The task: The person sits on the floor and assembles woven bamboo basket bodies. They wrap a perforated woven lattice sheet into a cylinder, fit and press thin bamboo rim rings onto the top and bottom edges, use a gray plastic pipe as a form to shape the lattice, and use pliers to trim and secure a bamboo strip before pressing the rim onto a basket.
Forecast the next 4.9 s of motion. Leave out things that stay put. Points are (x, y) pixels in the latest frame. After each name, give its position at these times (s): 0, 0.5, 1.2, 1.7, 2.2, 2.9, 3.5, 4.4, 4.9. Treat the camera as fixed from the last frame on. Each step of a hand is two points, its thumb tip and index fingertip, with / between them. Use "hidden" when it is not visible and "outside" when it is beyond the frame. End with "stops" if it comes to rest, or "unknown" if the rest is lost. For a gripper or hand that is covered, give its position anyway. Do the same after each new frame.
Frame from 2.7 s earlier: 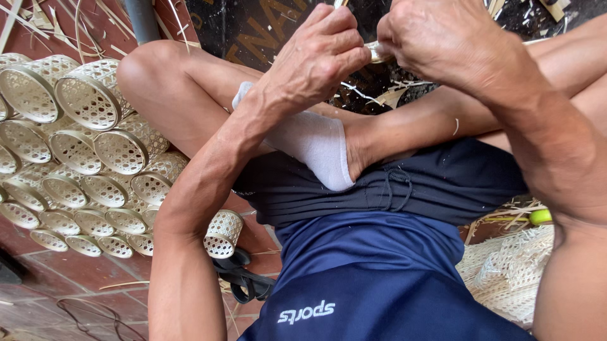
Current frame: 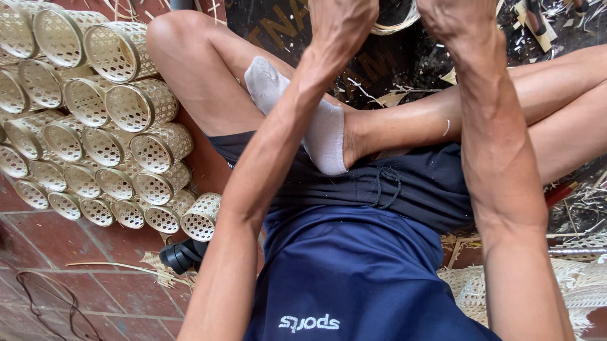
woven bamboo basket cylinder with rim rings: hidden hidden (365, 110) (348, 134) (346, 129) (337, 136) (332, 136) (326, 139) (333, 134)

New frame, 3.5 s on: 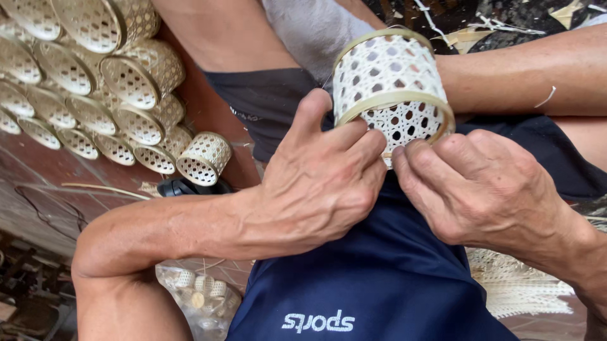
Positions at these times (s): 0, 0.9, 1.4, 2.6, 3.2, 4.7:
woven bamboo basket cylinder with rim rings: (391, 93) (383, 99) (395, 91) (401, 90) (410, 89) outside
left hand: (368, 180)/(368, 165) (366, 176)/(364, 163) (381, 167)/(375, 153) (343, 175)/(354, 157) (342, 174)/(363, 153) outside
right hand: (421, 165)/(405, 143) (411, 153)/(398, 145) (421, 157)/(409, 144) (433, 151)/(419, 135) (415, 157)/(403, 139) outside

